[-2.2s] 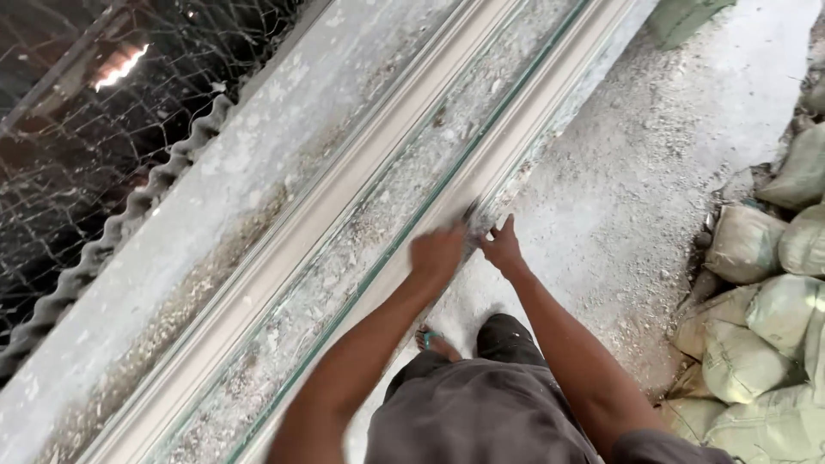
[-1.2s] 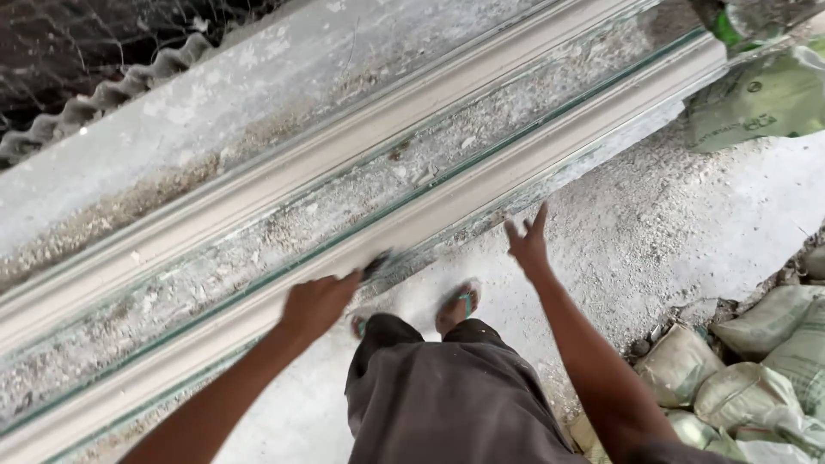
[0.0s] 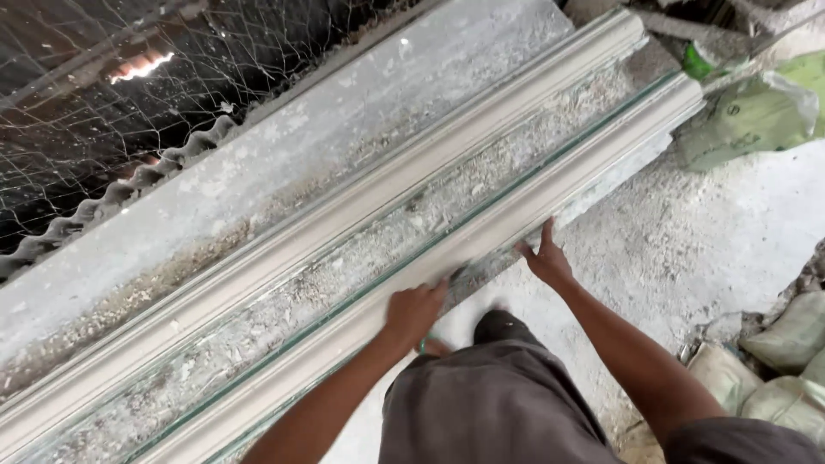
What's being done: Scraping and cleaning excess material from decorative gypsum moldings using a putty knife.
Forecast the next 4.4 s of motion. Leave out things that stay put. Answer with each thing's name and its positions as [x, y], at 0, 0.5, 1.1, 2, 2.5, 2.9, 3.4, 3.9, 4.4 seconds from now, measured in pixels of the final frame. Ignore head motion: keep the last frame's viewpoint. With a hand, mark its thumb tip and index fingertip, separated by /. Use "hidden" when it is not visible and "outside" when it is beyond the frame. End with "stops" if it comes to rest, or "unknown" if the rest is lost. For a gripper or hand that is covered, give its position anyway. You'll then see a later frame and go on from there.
putty knife with dark blade and purple handle: [450, 280] [499, 232] [494, 238] [518, 247] [522, 228] [530, 221] [551, 200] [541, 226] [572, 180]
left hand: [435, 302]/[444, 279] [486, 236]/[481, 237] [484, 256]/[483, 250] [513, 267]/[518, 249] [521, 241]/[512, 246] [523, 236]/[521, 225] [542, 200]/[537, 198] [524, 247]/[535, 227] [564, 193]/[558, 191]
right hand: [517, 244]/[556, 214] [527, 247]/[557, 213] [574, 201]/[613, 169] [574, 204]/[620, 171] [573, 204]/[620, 171] [578, 202]/[620, 171] [572, 207]/[616, 174] [577, 199]/[623, 165] [588, 203]/[617, 169]

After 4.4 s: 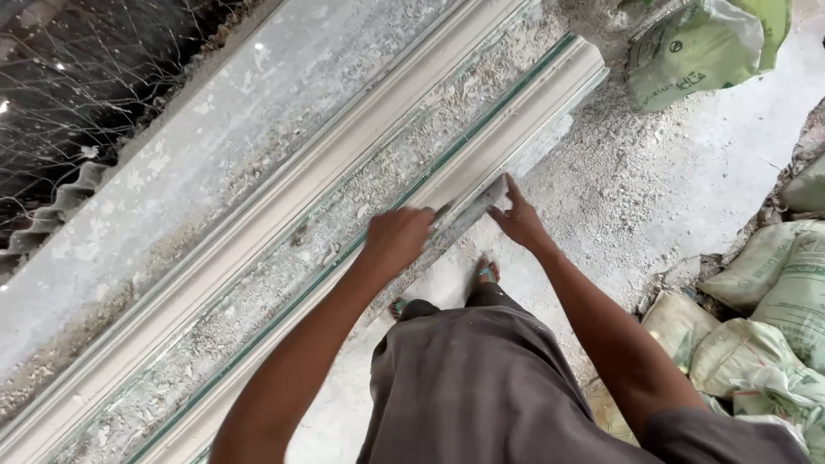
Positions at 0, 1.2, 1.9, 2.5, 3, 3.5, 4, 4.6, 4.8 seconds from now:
putty knife with dark blade and purple handle: [436, 215] [429, 237] [435, 228] [430, 231] [466, 204] [466, 215] [466, 235] [481, 187] [458, 223]
left hand: [427, 232]/[423, 228] [417, 256]/[421, 243] [427, 248]/[430, 232] [419, 243]/[423, 231] [463, 212]/[452, 224] [441, 240]/[447, 222] [459, 253]/[459, 248] [472, 201]/[469, 197] [451, 237]/[455, 221]
right hand: [484, 212]/[511, 170] [488, 201]/[521, 161] [486, 206]/[518, 166] [484, 197]/[519, 158] [483, 207]/[512, 168] [491, 196]/[521, 160] [525, 165]/[558, 134] [520, 171]/[554, 137] [518, 174]/[551, 141]

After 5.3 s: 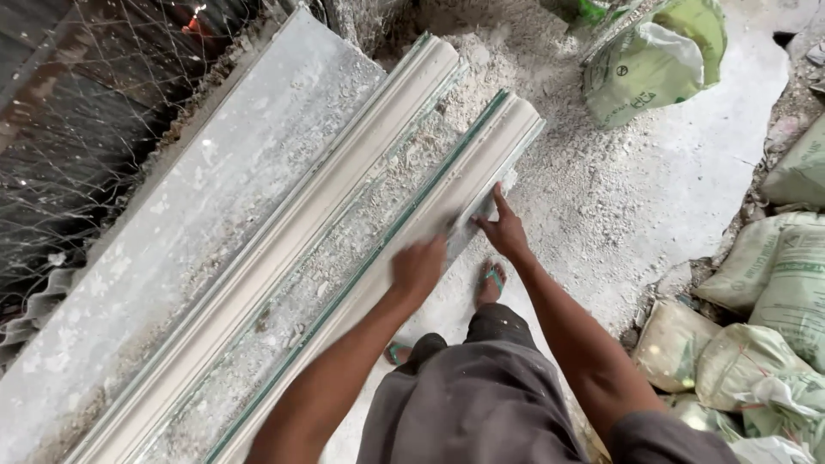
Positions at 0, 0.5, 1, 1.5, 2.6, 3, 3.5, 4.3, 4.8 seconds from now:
putty knife with dark blade and purple handle: [446, 229] [425, 278] [439, 270] [480, 219] [453, 249] [469, 228] [470, 200] [470, 207] [520, 146]
left hand: [439, 248]/[437, 251] [408, 304]/[412, 285] [428, 293]/[424, 279] [465, 238]/[463, 225] [437, 273]/[438, 254] [455, 250]/[455, 236] [471, 223]/[464, 207] [461, 229]/[467, 210] [520, 149]/[510, 163]
right hand: [473, 220]/[498, 183] [491, 209]/[501, 179] [528, 148]/[506, 148] [537, 154]/[505, 151] [540, 158]/[506, 162] [537, 159]/[504, 161] [536, 161]/[510, 164] [536, 160]/[507, 158] [528, 166]/[507, 166]

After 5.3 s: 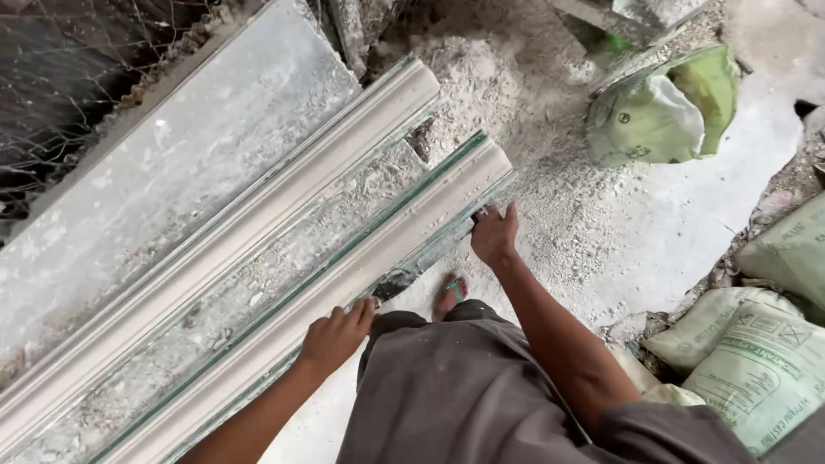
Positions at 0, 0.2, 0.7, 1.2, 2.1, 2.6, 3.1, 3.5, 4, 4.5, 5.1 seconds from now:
putty knife with dark blade and purple handle: [380, 295] [451, 244] [451, 236] [340, 314] outside outside outside outside outside outside outside
left hand: [362, 318]/[371, 294] [438, 267]/[439, 251] [437, 255]/[439, 239] [336, 345]/[338, 347] outside outside outside outside outside outside outside
right hand: [513, 202]/[478, 195] [517, 202]/[483, 199] [514, 214]/[512, 211] [473, 271]/[472, 259] outside outside outside outside outside outside outside

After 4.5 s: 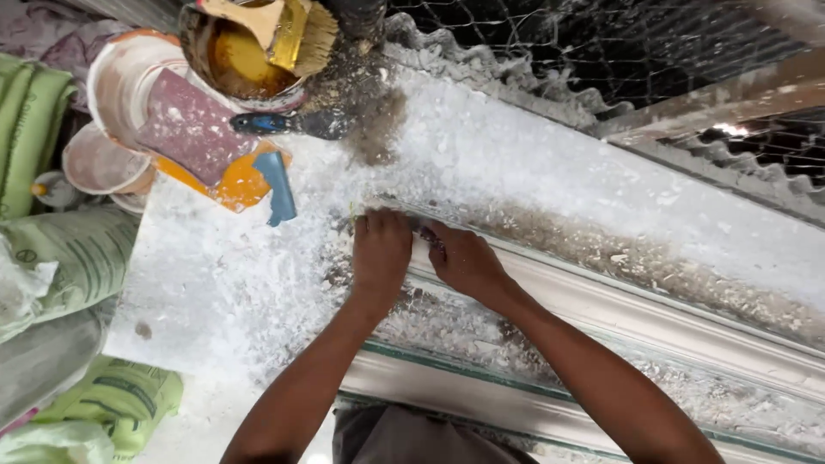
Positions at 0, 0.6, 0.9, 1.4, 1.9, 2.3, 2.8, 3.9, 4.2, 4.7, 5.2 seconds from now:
putty knife with dark blade and purple handle: [420, 228] [400, 223] [479, 228] [424, 228] [404, 213] [439, 238] [441, 242] [521, 265] [503, 245] [524, 248] [638, 297]
left hand: [403, 233]/[398, 226] [381, 232]/[379, 231] [416, 246]/[405, 222] [432, 251]/[428, 238] [400, 220]/[400, 209] [408, 242]/[435, 231] [397, 235]/[445, 232] [518, 277]/[517, 268] [501, 254]/[492, 246] [522, 256]/[510, 240] [624, 305]/[629, 290]
right hand: [441, 249]/[430, 230] [411, 253]/[403, 227] [484, 246]/[475, 235] [461, 296]/[461, 261] [598, 357]/[624, 340] [600, 358]/[626, 340] [596, 356]/[622, 338] [595, 356]/[621, 337] [591, 351]/[621, 335] [646, 366]/[672, 350] [646, 366]/[670, 348]

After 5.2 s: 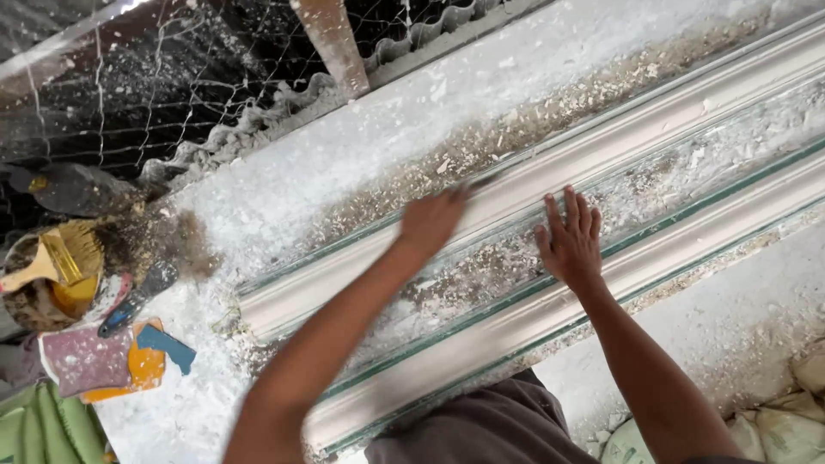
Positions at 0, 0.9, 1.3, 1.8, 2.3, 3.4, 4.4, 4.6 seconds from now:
putty knife with dark blade and purple handle: [470, 188] [432, 214] [437, 204] [448, 199] [504, 164] [727, 72] [660, 110] [667, 107]
left hand: [463, 205]/[463, 188] [401, 230]/[416, 210] [414, 226]/[433, 204] [420, 216]/[443, 194] [504, 181]/[497, 160] [703, 103]/[701, 100] [650, 127]/[651, 106] [672, 124]/[645, 117]
right hand: [541, 227]/[552, 195] [538, 225]/[553, 193] [539, 225]/[553, 193] [542, 225]/[556, 193] [607, 197]/[614, 164] [713, 147]/[727, 114] outside outside

